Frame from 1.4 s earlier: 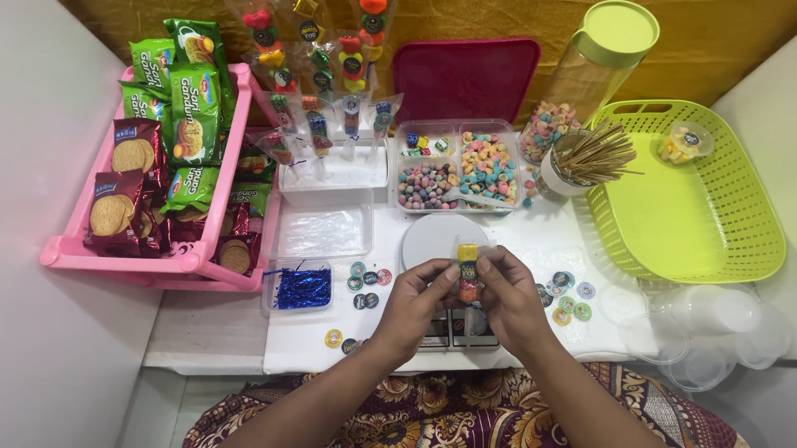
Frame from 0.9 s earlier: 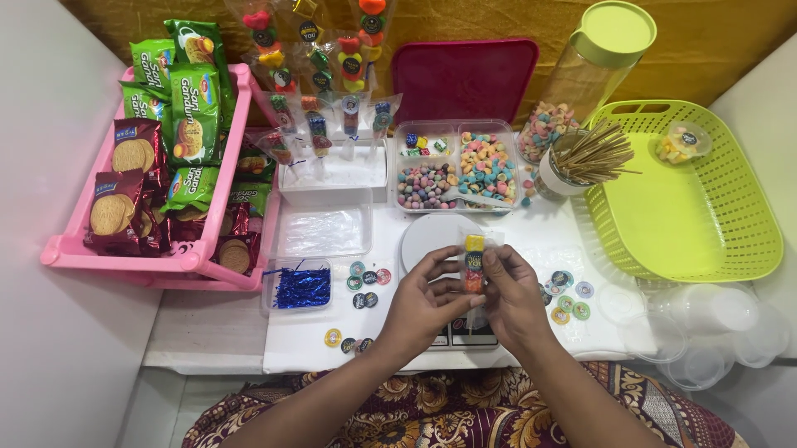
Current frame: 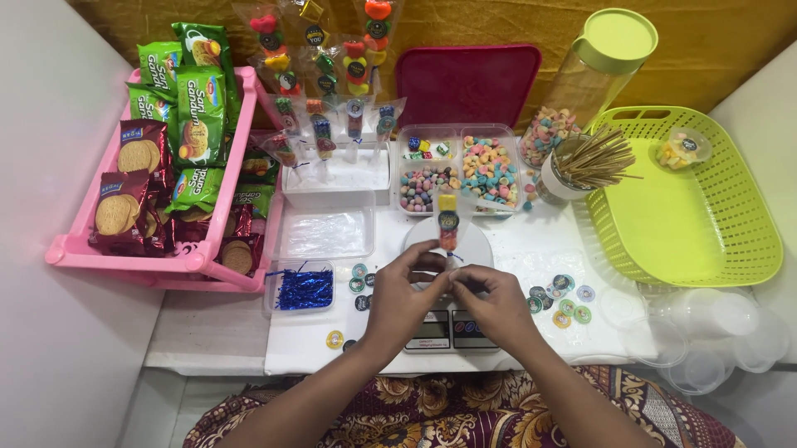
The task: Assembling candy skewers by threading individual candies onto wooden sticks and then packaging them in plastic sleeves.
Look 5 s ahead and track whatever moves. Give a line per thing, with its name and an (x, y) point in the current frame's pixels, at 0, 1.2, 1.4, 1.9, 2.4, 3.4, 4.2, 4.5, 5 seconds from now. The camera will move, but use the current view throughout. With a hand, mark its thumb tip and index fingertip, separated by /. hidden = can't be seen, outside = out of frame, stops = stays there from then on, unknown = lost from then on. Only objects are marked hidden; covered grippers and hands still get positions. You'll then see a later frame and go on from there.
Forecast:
wrapped candy skewer with yellow top: (448, 225) (339, 139) (339, 141) (334, 138) (333, 138) (342, 138) stops
left hand: (459, 278)/(443, 242) (353, 161)/(348, 152) (351, 161)/(346, 153) (347, 163)/(343, 157) (346, 165)/(343, 158) (345, 171)/(343, 168) (345, 172)/(345, 167) (346, 173)/(342, 163) (358, 180)/(363, 173)
right hand: (445, 287)/(443, 291) (438, 282)/(433, 275) (438, 283)/(432, 276) stops

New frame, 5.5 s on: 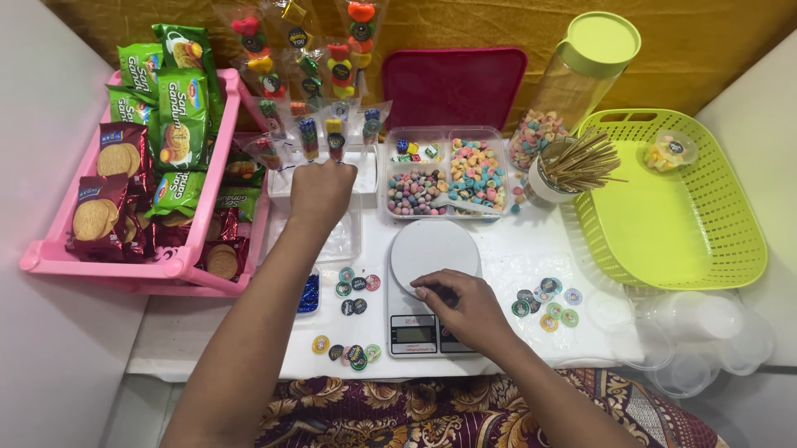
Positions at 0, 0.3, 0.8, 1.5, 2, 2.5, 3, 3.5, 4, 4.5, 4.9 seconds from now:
left hand: (335, 181)/(341, 182) (338, 182)/(339, 178) (304, 152)/(302, 153) (307, 146)/(303, 144) (308, 148)/(301, 153) (312, 148)/(301, 147) (314, 145)/(298, 145) (316, 148)/(301, 144) (319, 162)/(303, 146) (312, 170)/(302, 154) (303, 170)/(301, 157)

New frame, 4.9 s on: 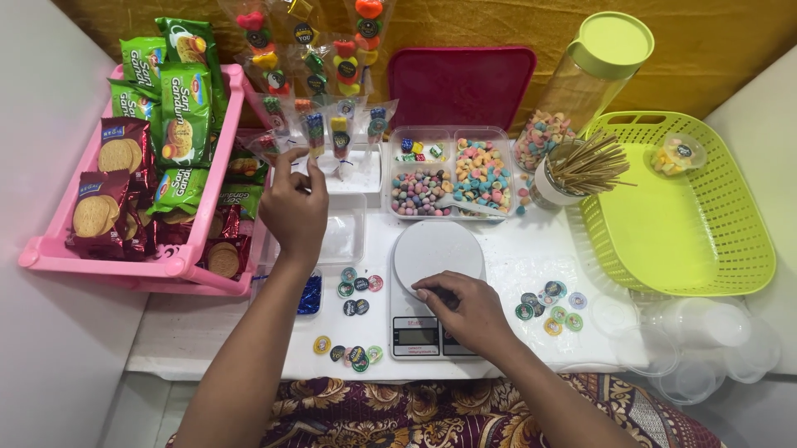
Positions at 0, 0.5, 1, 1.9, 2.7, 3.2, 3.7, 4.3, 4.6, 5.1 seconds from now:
thin wooden stick: hidden hidden hidden hidden (601, 187) (594, 170) (440, 235) (433, 234) (435, 237) (438, 238)
thin wooden stick: hidden hidden hidden hidden (556, 260) (556, 260) (556, 260) (552, 245) (592, 198) (605, 171)
left hand: (308, 166)/(307, 154) (353, 217)/(355, 211) (403, 250)/(408, 239) (433, 271)/(428, 270) (438, 278)/(432, 276) (449, 281)/(458, 276) (419, 237)/(444, 217) (426, 241)/(448, 221) (431, 244)/(450, 225) (441, 256)/(460, 238)
right hand: (423, 292)/(418, 289) (424, 290)/(419, 286) (595, 192)/(592, 177) (591, 173)/(597, 170) (626, 195)/(632, 186) (671, 223)/(680, 216) (491, 254)/(500, 228) (542, 237)/(540, 236) (604, 198)/(602, 174) (621, 172)/(627, 164)

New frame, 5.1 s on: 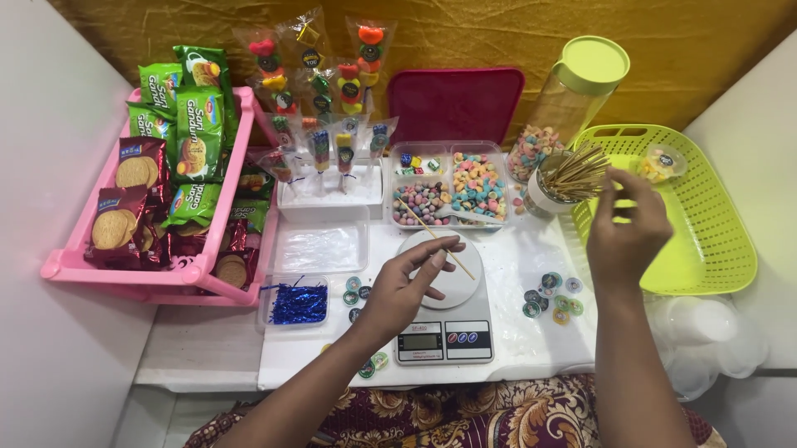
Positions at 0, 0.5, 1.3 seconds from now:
thin wooden stick: (438, 241) (456, 262) (502, 236)
left hand: (442, 258)/(459, 242) (465, 288)/(471, 269) (441, 252)/(437, 254)
right hand: (605, 179)/(610, 171) (598, 194)/(624, 159) (497, 249)/(488, 249)

